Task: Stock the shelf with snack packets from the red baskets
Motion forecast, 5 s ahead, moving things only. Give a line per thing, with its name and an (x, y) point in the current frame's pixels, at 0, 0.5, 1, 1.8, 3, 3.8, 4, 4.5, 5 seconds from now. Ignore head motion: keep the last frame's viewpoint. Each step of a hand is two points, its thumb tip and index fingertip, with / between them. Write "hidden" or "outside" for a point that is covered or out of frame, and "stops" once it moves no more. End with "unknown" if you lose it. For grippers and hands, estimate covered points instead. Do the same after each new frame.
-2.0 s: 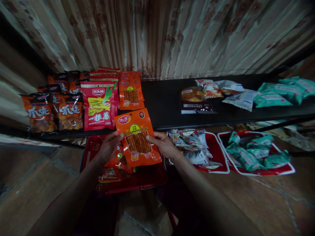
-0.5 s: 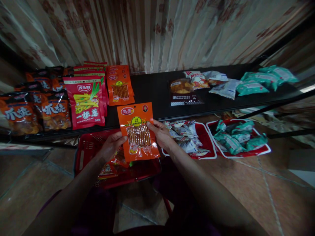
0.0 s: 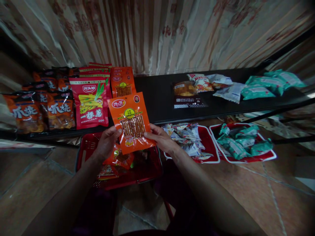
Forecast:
orange snack stick packet: (131, 123) (130, 121) (134, 118) (138, 116) (134, 142) (139, 140) (139, 142) (137, 135) (135, 131)
left hand: (124, 131)/(125, 132) (122, 129)/(124, 126) (129, 132)/(129, 120) (131, 126)/(124, 111) (127, 133)/(132, 131) (131, 141)/(132, 136) (131, 141)/(131, 137) (128, 135)/(130, 131) (126, 131)/(127, 127)
right hand: (144, 135)/(141, 126) (144, 140)/(140, 127) (146, 136)/(143, 122) (148, 133)/(146, 121) (155, 120)/(151, 118) (153, 121)/(154, 117) (154, 120)/(155, 117) (152, 125)/(150, 120) (149, 127)/(149, 122)

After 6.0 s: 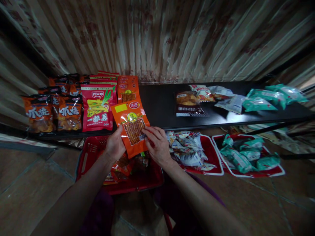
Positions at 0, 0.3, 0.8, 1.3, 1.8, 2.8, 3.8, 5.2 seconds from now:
orange snack stick packet: (133, 128) (136, 124) (147, 124) (144, 125) (139, 108) (127, 93) (128, 96) (128, 98)
left hand: (124, 123)/(134, 121) (125, 128)/(137, 122) (136, 136)/(137, 128) (133, 132)/(130, 124) (128, 120)/(129, 114) (128, 117)/(129, 109) (127, 119)/(127, 111) unknown
right hand: (148, 138)/(141, 130) (144, 145)/(141, 126) (151, 137)/(148, 131) (149, 135)/(147, 131) (145, 116)/(143, 114) unknown

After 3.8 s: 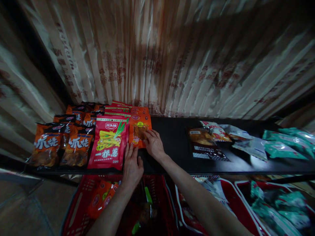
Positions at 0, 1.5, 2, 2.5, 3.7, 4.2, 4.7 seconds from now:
orange snack stick packet: hidden hidden (121, 212) (131, 221) (154, 207) (155, 217) (158, 211)
right hand: (147, 140)/(143, 133) (141, 223)/(136, 210) (140, 219)/(135, 208) (143, 220)/(138, 199) (165, 195)/(157, 191) (167, 182)/(164, 180) (171, 180)/(168, 176)

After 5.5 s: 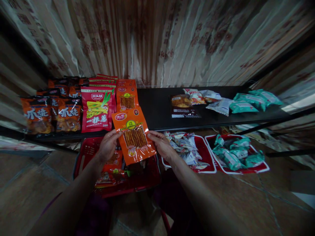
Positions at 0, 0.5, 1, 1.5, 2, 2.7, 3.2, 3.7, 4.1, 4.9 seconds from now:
orange snack stick packet: (133, 135) (130, 129) (134, 125) (134, 124) (135, 126) (136, 130) (136, 127) (138, 140) (135, 134) (139, 148)
left hand: (123, 133)/(124, 130) (119, 127)/(120, 125) (129, 138)/(130, 127) (131, 140)/(130, 126) (131, 143)/(132, 130) (131, 141)/(132, 131) (129, 134)/(124, 123) (133, 136)/(132, 125) (126, 133)/(135, 133) (128, 140)/(139, 144)
right hand: (147, 135)/(145, 134) (148, 142)/(145, 137) (151, 137)/(150, 133) (151, 136)/(150, 132) (151, 133)/(151, 130) (151, 133)/(150, 129) (152, 132)/(149, 129) (141, 145)/(137, 142) (132, 154)/(126, 146) (153, 127)/(153, 128)

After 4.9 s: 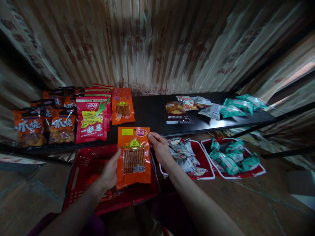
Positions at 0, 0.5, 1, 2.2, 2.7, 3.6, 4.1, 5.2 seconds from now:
orange snack stick packet: (134, 157) (136, 152) (135, 152) (130, 144) (127, 138) (129, 136) (131, 135) (137, 132)
left hand: (122, 149)/(134, 153) (123, 146)/(124, 142) (122, 144)/(123, 141) (121, 147)/(122, 145) (117, 142)/(118, 139) (126, 150)/(123, 134) (129, 150)/(126, 133) (135, 161)/(137, 143)
right hand: (147, 135)/(147, 135) (145, 138)/(145, 138) (145, 137)/(145, 138) (147, 141)/(145, 138) (143, 147)/(142, 140) (145, 143)/(145, 136) (145, 141)/(146, 130) (142, 150)/(140, 134)

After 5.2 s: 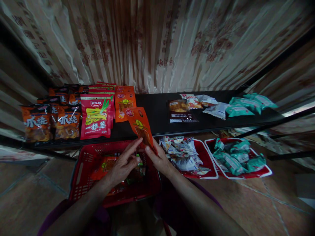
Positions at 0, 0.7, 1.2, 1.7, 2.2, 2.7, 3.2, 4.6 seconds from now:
orange snack stick packet: (142, 130) (141, 133) (137, 131) (141, 126) (131, 108) (125, 102) (125, 105) (128, 108)
left hand: (140, 158)/(141, 141) (133, 147)/(134, 147) (127, 141)/(127, 143) (132, 138)/(128, 130) (122, 119)/(124, 114) (121, 118)/(124, 113) (120, 121)/(125, 116) (127, 124)/(129, 117)
right hand: (146, 147)/(144, 132) (150, 137)/(148, 137) (146, 146)/(143, 135) (150, 137)/(149, 130) (137, 118)/(137, 111) (131, 109)/(131, 104) (133, 113)/(131, 108) (129, 92)/(128, 93)

